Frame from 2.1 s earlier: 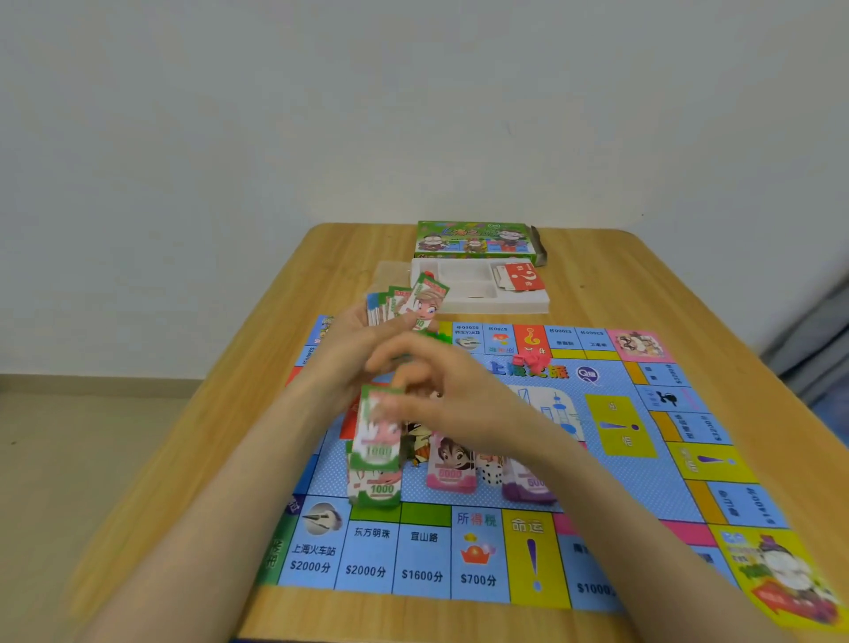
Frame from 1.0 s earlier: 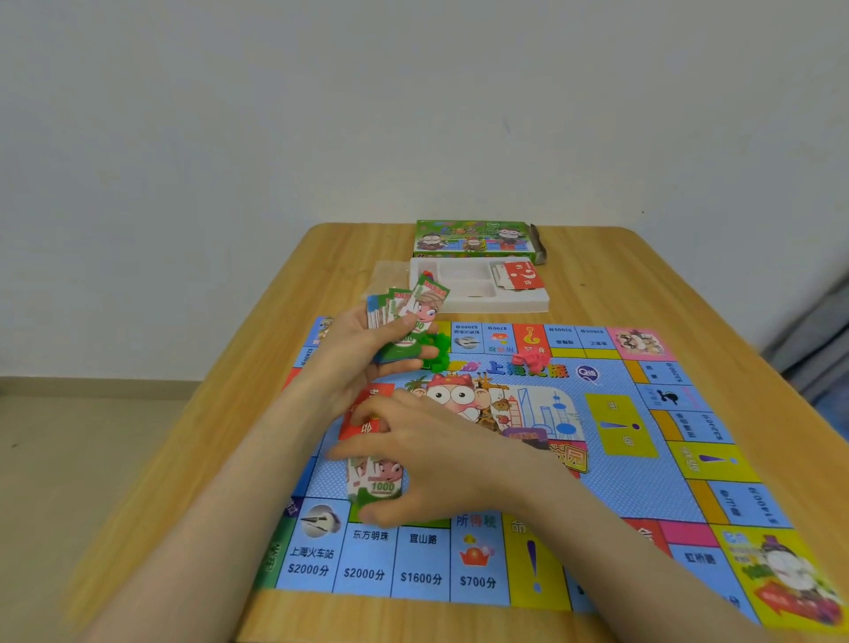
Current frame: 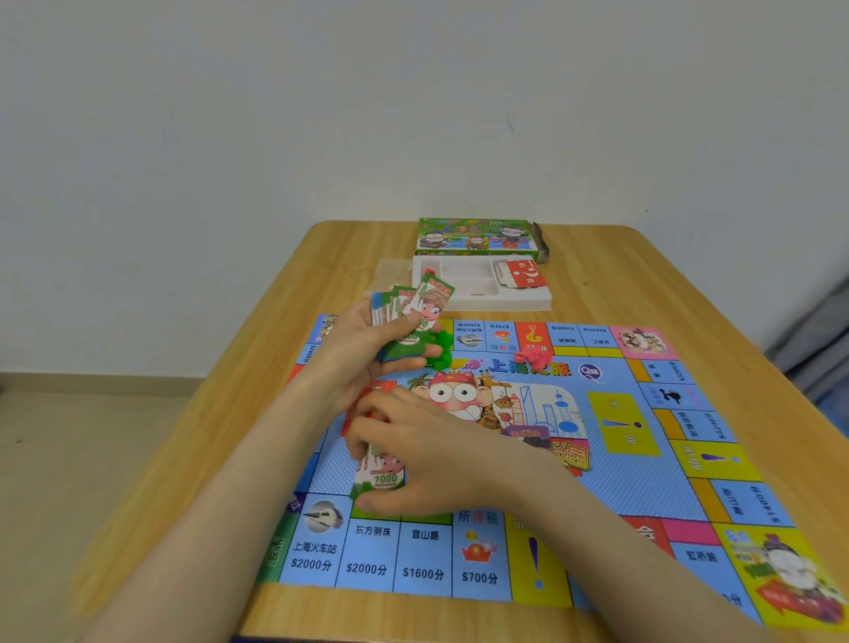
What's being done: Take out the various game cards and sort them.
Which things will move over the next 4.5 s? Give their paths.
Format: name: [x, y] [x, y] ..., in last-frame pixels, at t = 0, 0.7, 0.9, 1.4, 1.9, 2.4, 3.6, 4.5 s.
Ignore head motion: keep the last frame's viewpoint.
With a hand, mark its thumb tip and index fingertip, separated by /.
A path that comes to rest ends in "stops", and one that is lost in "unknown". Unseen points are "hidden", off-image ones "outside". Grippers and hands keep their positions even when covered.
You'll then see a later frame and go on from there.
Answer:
fanned stack of play money cards: [398, 316] [413, 331] [413, 333] [393, 324] [391, 323] [391, 323] [416, 333] [395, 320]
green 1000 card: [427, 306] [459, 320] [460, 315] [383, 447] [386, 458] [384, 462] [384, 463] hidden
green 1000 card: hidden hidden hidden [397, 321] [395, 320] [395, 320] [454, 322] [383, 461]
left hand: [424, 316]/[428, 307] [446, 338]/[449, 324] [446, 340]/[452, 332] [412, 293]/[427, 314] [405, 291]/[427, 312] [409, 291]/[428, 312] [445, 327]/[452, 328] [417, 303]/[428, 310]
right hand: [351, 493]/[355, 453] [459, 309]/[470, 280] [478, 289]/[469, 285] [364, 421]/[360, 410] [365, 452]/[372, 419] [351, 493]/[352, 424] [473, 300]/[481, 309] [368, 449]/[361, 424]

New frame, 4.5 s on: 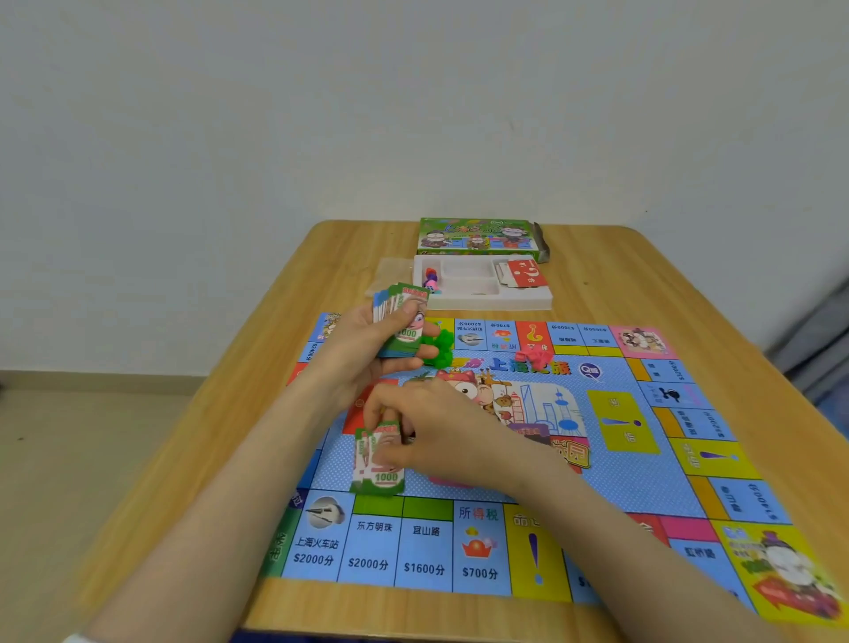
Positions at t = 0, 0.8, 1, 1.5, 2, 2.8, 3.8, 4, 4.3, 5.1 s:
fanned stack of play money cards: [397, 318] [395, 317] [399, 311] [415, 330] [403, 317] [395, 315] [409, 323] [415, 327] [416, 329] [393, 316]
green 1000 card: [410, 317] [409, 316] [415, 311] [431, 334] [431, 338] [381, 460] stops
green 1000 card: hidden hidden hidden hidden [412, 310] [403, 311] [433, 320] [447, 334] [453, 336] [382, 423]
left hand: [419, 302]/[430, 309] [417, 300]/[427, 307] [426, 307]/[432, 312] [449, 339]/[452, 330] [412, 297]/[431, 312] [401, 297]/[416, 299] [430, 322]/[440, 311] [442, 336]/[445, 320] [444, 342]/[446, 322] [417, 320]/[417, 310]
right hand: [369, 446]/[363, 421] [342, 485]/[349, 426] [392, 348]/[402, 363] [444, 318]/[454, 328] [441, 310]/[443, 303] [372, 447]/[373, 446] [452, 314]/[452, 310] [448, 315]/[463, 295] [449, 314]/[460, 307] [373, 409]/[375, 405]

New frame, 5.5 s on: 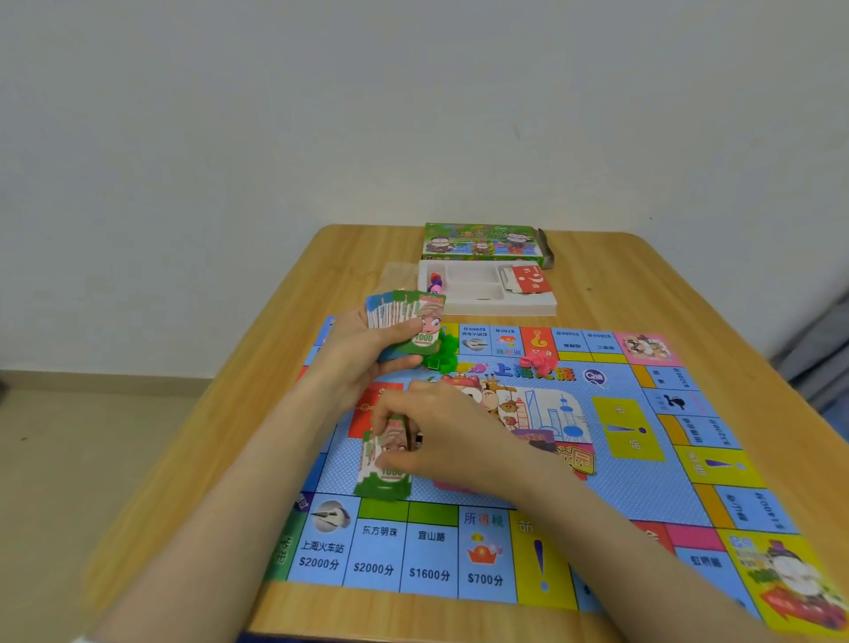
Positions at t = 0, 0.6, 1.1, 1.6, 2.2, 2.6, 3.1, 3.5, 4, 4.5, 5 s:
fanned stack of play money cards: [399, 321] [397, 321] [401, 316] [416, 327] [395, 316] [396, 321] [395, 319] [395, 319] [397, 318] [417, 335] [403, 329]
green 1000 card: [427, 325] [426, 323] [436, 313] [454, 343] [403, 399] [389, 454] [389, 457] [390, 463] [388, 473] stops
green 1000 card: hidden hidden hidden hidden [421, 316] [420, 326] [419, 325] [419, 324] [420, 325] [445, 349] [442, 331]
left hand: [423, 324]/[421, 311] [422, 324]/[420, 312] [428, 331]/[428, 317] [447, 335]/[446, 322] [425, 320]/[422, 314] [422, 319]/[420, 312] [422, 317]/[420, 313] [420, 317]/[420, 311] [425, 319]/[422, 312] [448, 343]/[447, 331] [427, 327]/[430, 320]
right hand: [370, 450]/[369, 425] [357, 488]/[355, 416] [405, 354]/[413, 356] [450, 329]/[459, 315] [398, 379]/[395, 366] [384, 438]/[375, 419] [354, 499]/[354, 416] [357, 493]/[351, 409] [348, 435]/[367, 394] [444, 332]/[456, 321] [463, 310]/[468, 311]

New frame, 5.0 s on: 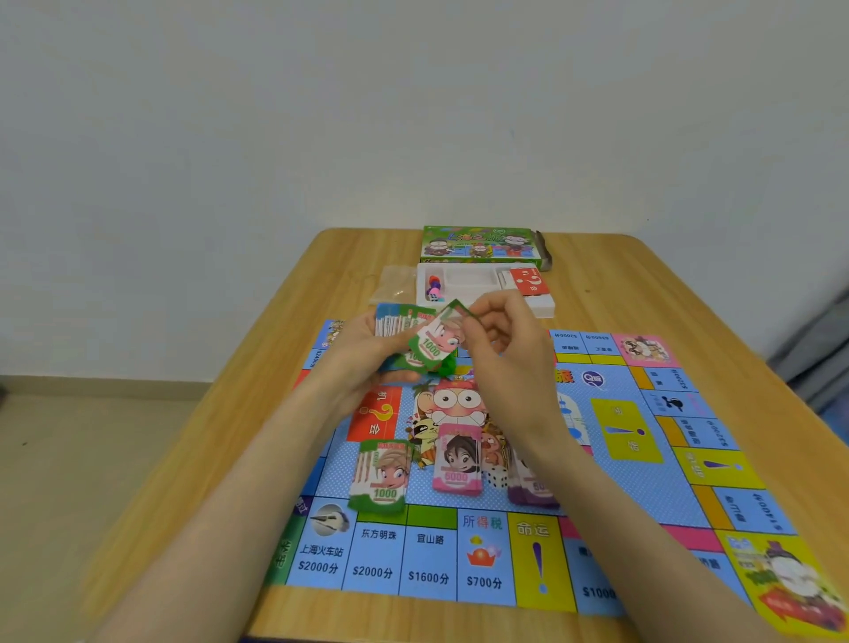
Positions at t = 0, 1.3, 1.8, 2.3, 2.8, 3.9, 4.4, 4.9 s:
green 1000 card: [440, 334] [386, 472] [387, 472] [387, 472] [387, 472] hidden hidden hidden
green 1000 card: hidden [417, 335] [430, 340] [443, 344] [422, 354] [383, 474] stops
green 1000 card: hidden hidden hidden hidden hidden [413, 322] [413, 321] [438, 340]
left hand: [425, 330]/[428, 324] [424, 325]/[424, 318] [441, 334]/[442, 325] [443, 330]/[447, 327] [417, 316]/[424, 310] [415, 311]/[426, 304] [415, 310]/[426, 304] [440, 335]/[444, 324]
right hand: [461, 314]/[465, 314] [358, 511]/[350, 430] [424, 344]/[437, 331] [451, 345]/[447, 327] [424, 343]/[427, 335] [360, 472]/[368, 438] [349, 512]/[353, 428] [440, 340]/[448, 312]

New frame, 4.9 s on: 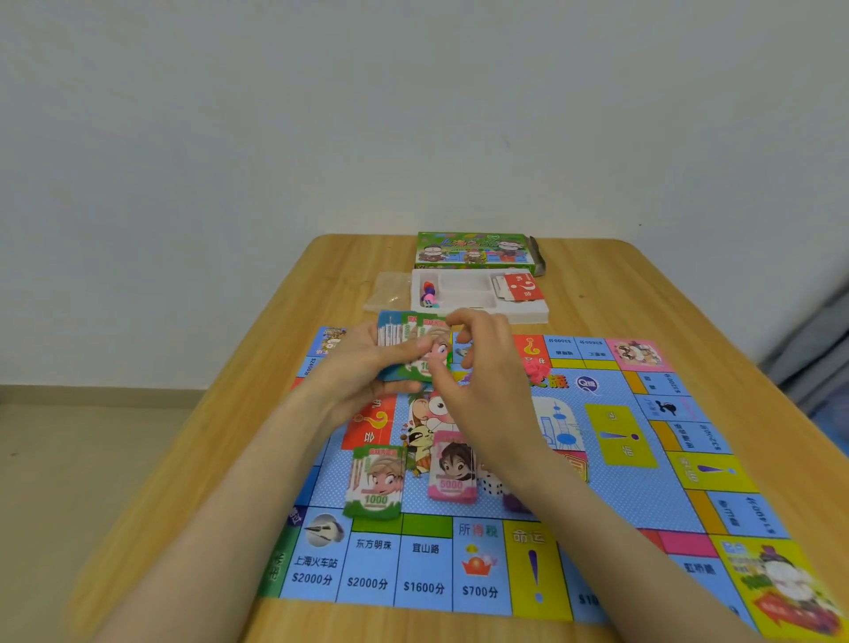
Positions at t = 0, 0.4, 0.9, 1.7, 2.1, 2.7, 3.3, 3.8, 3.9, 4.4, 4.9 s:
fanned stack of play money cards: [407, 342] [414, 346] [417, 348] [398, 333] [399, 335] [398, 334] [398, 339] [398, 338] [390, 333] [392, 333] [399, 336]
green 1000 card: [432, 347] [447, 350] [448, 357] [388, 439] [382, 478] [386, 481] [386, 481] [386, 481] [386, 481] hidden hidden
green 1000 card: hidden hidden hidden [429, 333] [424, 340] [423, 341] [428, 351] [439, 350] [418, 364] [385, 470] [393, 453]
left hand: [435, 342]/[439, 331] [433, 336]/[441, 333] [440, 348]/[455, 336] [424, 337]/[425, 330] [423, 335]/[423, 328] [422, 335]/[419, 324] [433, 347]/[432, 327] [421, 327]/[427, 325] [413, 325]/[421, 323] [408, 319]/[416, 315] [429, 329]/[432, 322]
right hand: [434, 347]/[442, 319] [448, 352]/[436, 314] [448, 352]/[439, 340] [384, 399]/[385, 394] [372, 438]/[369, 437] [346, 514]/[343, 437] [443, 343]/[433, 326] [448, 339]/[434, 331] [429, 349]/[417, 343] [374, 454]/[372, 452] [425, 346]/[430, 351]

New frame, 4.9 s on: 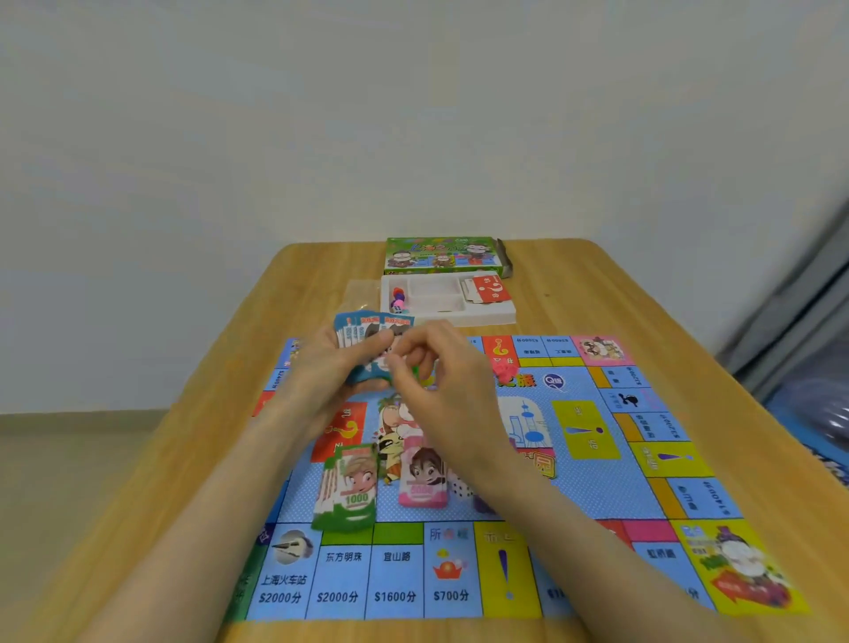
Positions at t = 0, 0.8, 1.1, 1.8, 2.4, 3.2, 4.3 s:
fanned stack of play money cards: [367, 343] [492, 360] [489, 362] [493, 358] [503, 378] [476, 368] [485, 371]
blue 100 card: [394, 341] [533, 376] [590, 457] [579, 483] [579, 486] [579, 486] hidden
blue 100 card: hidden hidden [500, 361] [503, 357] [536, 377] [582, 417] [580, 484]
left hand: [396, 335]/[400, 328] [523, 357]/[521, 346] [517, 349]/[516, 359] [508, 356]/[524, 333] [535, 387]/[536, 365] [495, 363]/[503, 366] [515, 364]/[519, 356]
right hand: [391, 353]/[396, 357] [530, 358]/[518, 355] [555, 432]/[567, 434] [548, 457]/[560, 446] [539, 354]/[542, 338] [551, 390]/[552, 392] [535, 379]/[555, 392]

